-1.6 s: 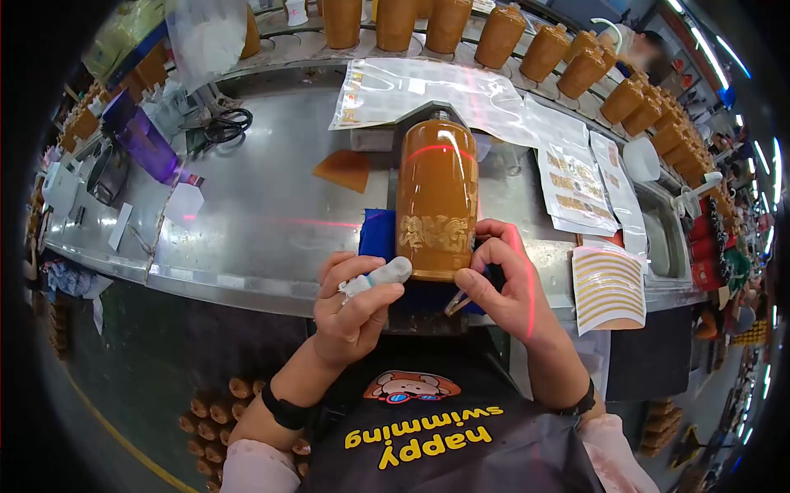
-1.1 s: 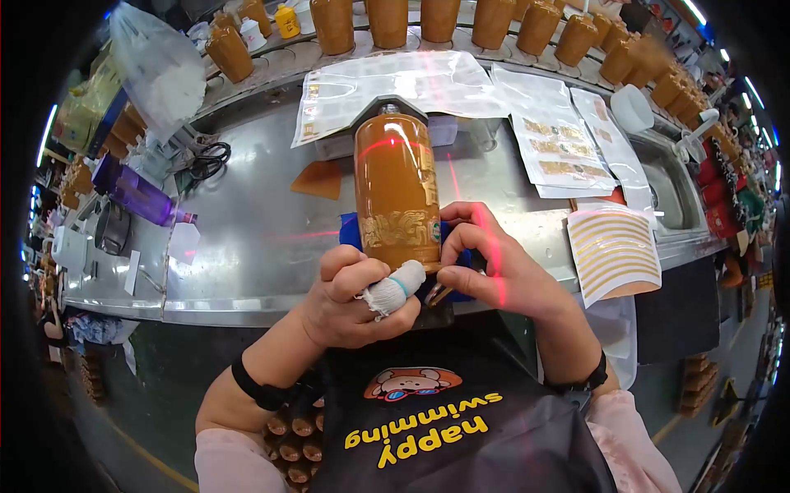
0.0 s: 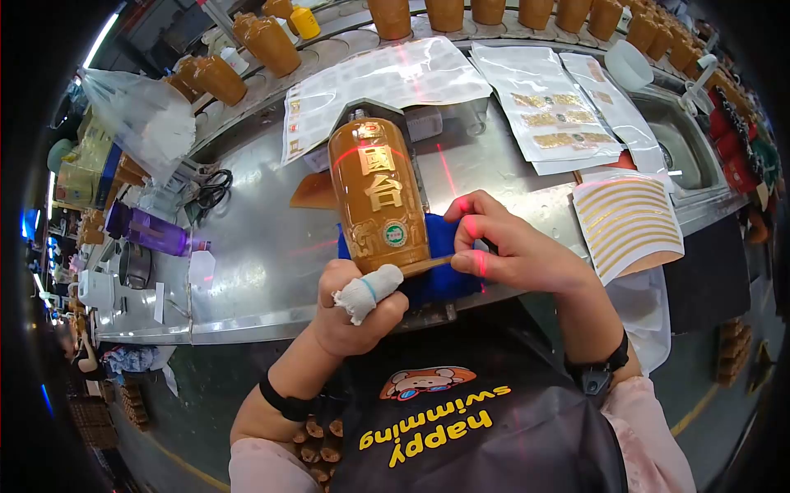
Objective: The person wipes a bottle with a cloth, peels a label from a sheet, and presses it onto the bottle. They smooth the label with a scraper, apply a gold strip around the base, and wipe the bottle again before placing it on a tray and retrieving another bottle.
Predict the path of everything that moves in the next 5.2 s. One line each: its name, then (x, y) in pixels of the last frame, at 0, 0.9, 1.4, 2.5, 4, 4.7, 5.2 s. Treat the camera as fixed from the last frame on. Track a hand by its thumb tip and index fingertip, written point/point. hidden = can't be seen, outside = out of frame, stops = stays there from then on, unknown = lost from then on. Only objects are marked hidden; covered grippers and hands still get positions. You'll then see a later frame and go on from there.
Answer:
thin gold decal strip: (420, 266) (423, 265) (428, 264) (421, 265) (416, 269) (412, 270) (397, 274)
left hand: (390, 305)/(400, 303) (389, 304)/(400, 299) (393, 301)/(404, 299) (384, 302)/(393, 304) (383, 303)/(395, 300) (397, 265)/(375, 221) (394, 280)/(349, 224)
right hand: (455, 267)/(471, 260) (465, 267)/(477, 258) (468, 264)/(482, 257) (468, 264)/(478, 255) (451, 262)/(460, 254) (454, 260)/(445, 239) (473, 249)/(462, 224)

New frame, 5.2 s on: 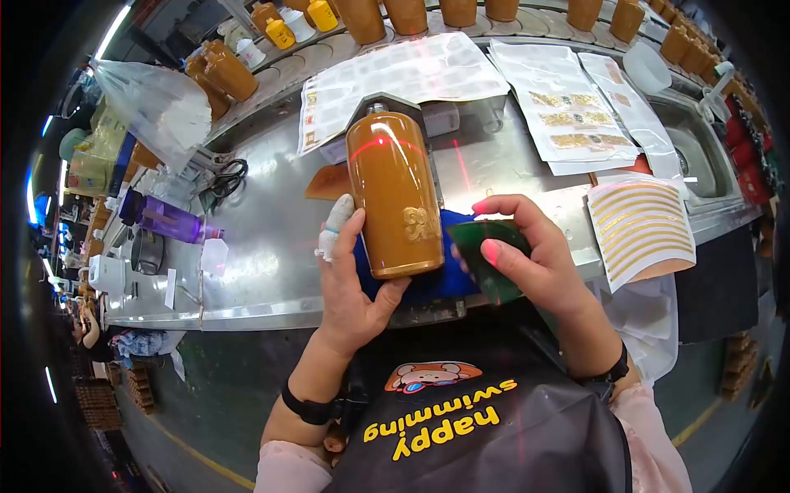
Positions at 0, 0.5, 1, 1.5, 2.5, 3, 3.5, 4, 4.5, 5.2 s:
amber ceramic bottle: (394, 195) (394, 185) (393, 193) (388, 195) (388, 194) (380, 197) (379, 197) (375, 199) (378, 199) (370, 202)
thin gold decal strip: (409, 269) (418, 267) (406, 268) (405, 268) (406, 267) (413, 277) (438, 264) (421, 262) (434, 262) (414, 280)
dark green scraper: (489, 256) (477, 271) (460, 227) hidden hidden (478, 253) (523, 247) (505, 255) (489, 262) (478, 271)
left hand: (405, 274)/(362, 217) (415, 277)/(418, 249) (406, 269)/(353, 206) (413, 269)/(352, 200) (407, 271)/(348, 206) (415, 274)/(343, 198) (415, 273)/(342, 196) (409, 277)/(336, 195) (412, 274)/(336, 201) (407, 274)/(339, 192)
right hand: (485, 247)/(475, 221) (471, 263)/(461, 239) (463, 268)/(434, 239) (446, 280)/(454, 259) (444, 286)/(454, 267) (470, 297)/(477, 292) (512, 277)/(524, 271) (450, 271)/(442, 246) (462, 294)/(471, 272) (471, 327)/(495, 310)

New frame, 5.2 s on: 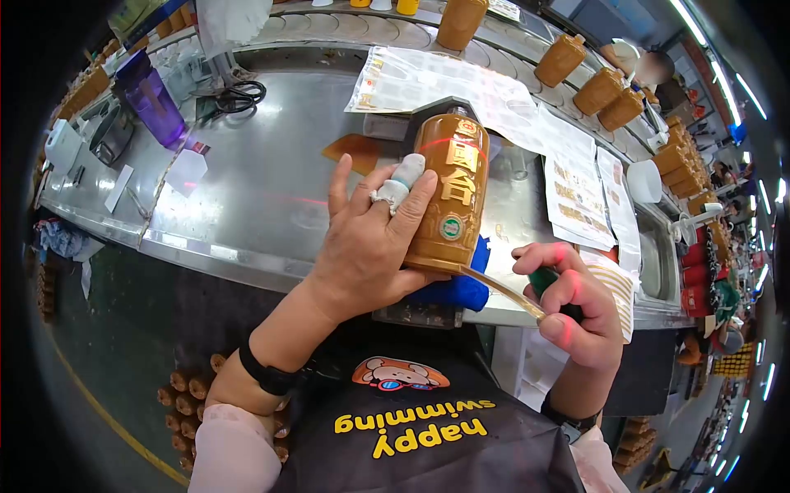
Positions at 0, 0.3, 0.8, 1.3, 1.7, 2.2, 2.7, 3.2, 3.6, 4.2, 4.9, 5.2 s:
amber ceramic bottle: (446, 194) (448, 194) (454, 194) (463, 194) stops
thin gold decal strip: (486, 281) (494, 284) (484, 276) (475, 272) (477, 272) (466, 269) (469, 271) (471, 273) stops
dark green scraper: (552, 290) (563, 293) (551, 288) hidden hidden hidden hidden (527, 279) (528, 278) (533, 281) stops
left hand: (436, 273)/(431, 170) (435, 276)/(428, 176) (438, 258)/(419, 176) (454, 265)/(426, 175) (460, 262)/(426, 174) (458, 259)/(429, 177) (441, 295)/(466, 297) (445, 278)/(450, 250) (437, 294)/(460, 299) (448, 278)/(446, 223) (444, 258)/(417, 196) (421, 276)/(424, 249)
right hand: (540, 332)/(550, 323) (558, 334)/(564, 326) (531, 298)/(535, 299) (505, 284)/(506, 259) (487, 294)/(496, 283) (480, 281)/(488, 277) (480, 284)/(484, 275) (496, 289)/(504, 285) (503, 286)/(504, 283) (511, 288)/(512, 289) (507, 280)/(514, 285) unknown

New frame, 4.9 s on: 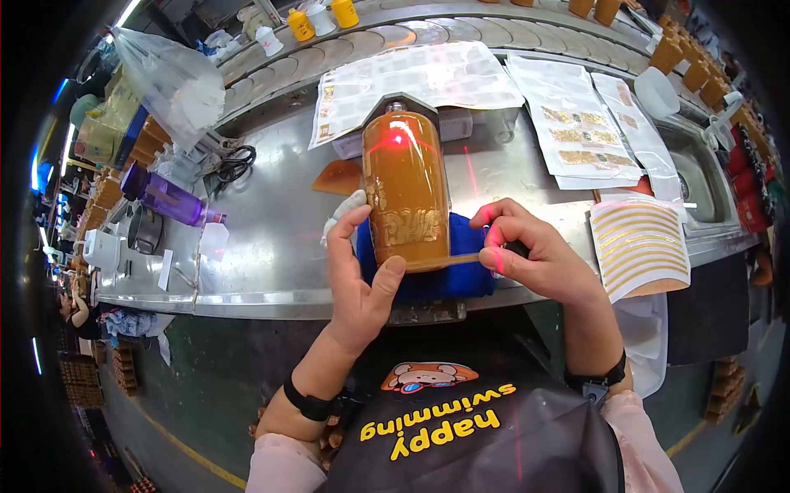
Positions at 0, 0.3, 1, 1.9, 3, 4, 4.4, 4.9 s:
thin gold decal strip: (439, 261) (442, 262) (447, 265) (445, 261) (445, 261) (423, 265) (414, 266) (416, 266)
left hand: (400, 259)/(364, 208) (392, 281)/(379, 257) (429, 274)/(407, 233) (411, 293)/(427, 297) (429, 270)/(436, 252) (412, 269)/(379, 220) (408, 275)/(366, 220) (389, 272)/(353, 216)

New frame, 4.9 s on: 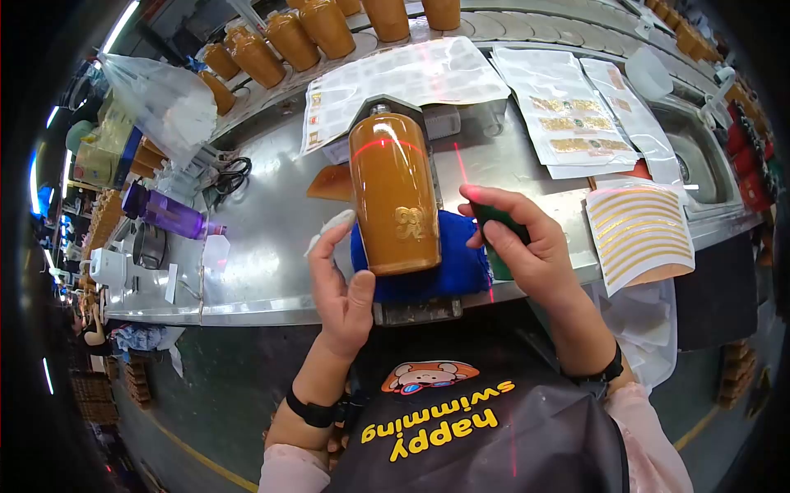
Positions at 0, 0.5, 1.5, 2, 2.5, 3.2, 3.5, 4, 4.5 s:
dark green scraper: (497, 237) (477, 275) (473, 276) (481, 264) (438, 255) (444, 257) (446, 256) (446, 255) hidden
left hand: (377, 274)/(340, 221) (405, 261)/(360, 207) (370, 296)/(377, 276) (410, 290)/(431, 284) (409, 266)/(383, 209) (418, 264)/(372, 200) (400, 276)/(352, 217) (403, 289)/(400, 260) (350, 268)/(346, 226)
right hand: (487, 228)/(470, 195) (474, 256)/(458, 237) (470, 257)/(459, 245) (474, 247)/(471, 234) (428, 237)/(438, 226) (432, 239)/(442, 230) (435, 239)/(446, 230) (440, 244)/(444, 224) (634, 122)/(620, 108)

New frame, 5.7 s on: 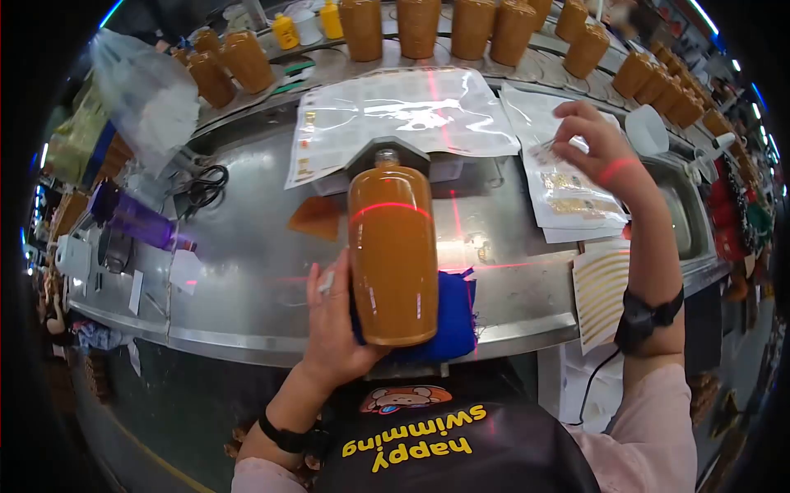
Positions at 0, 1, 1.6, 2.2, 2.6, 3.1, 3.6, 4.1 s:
dark green scraper: hidden hidden (493, 237) (443, 229) (442, 216) (440, 207) (439, 204) hidden
gold lettering label decal: (547, 150) (392, 248) (391, 251) (394, 244) (393, 240) (394, 240) (394, 238) hidden
left hand: (404, 337)/(345, 252) (359, 290)/(331, 231) (397, 354)/(416, 349) (376, 257)/(341, 195) (386, 247)/(347, 190) (371, 221)/(354, 181) (370, 209)/(359, 178) unknown
right hand: (558, 148)/(567, 144) (397, 204)/(398, 167) (481, 250)/(476, 211) (408, 252)/(434, 183) (405, 229)/(430, 176) (402, 211)/(425, 175) (406, 205)/(425, 176) unknown

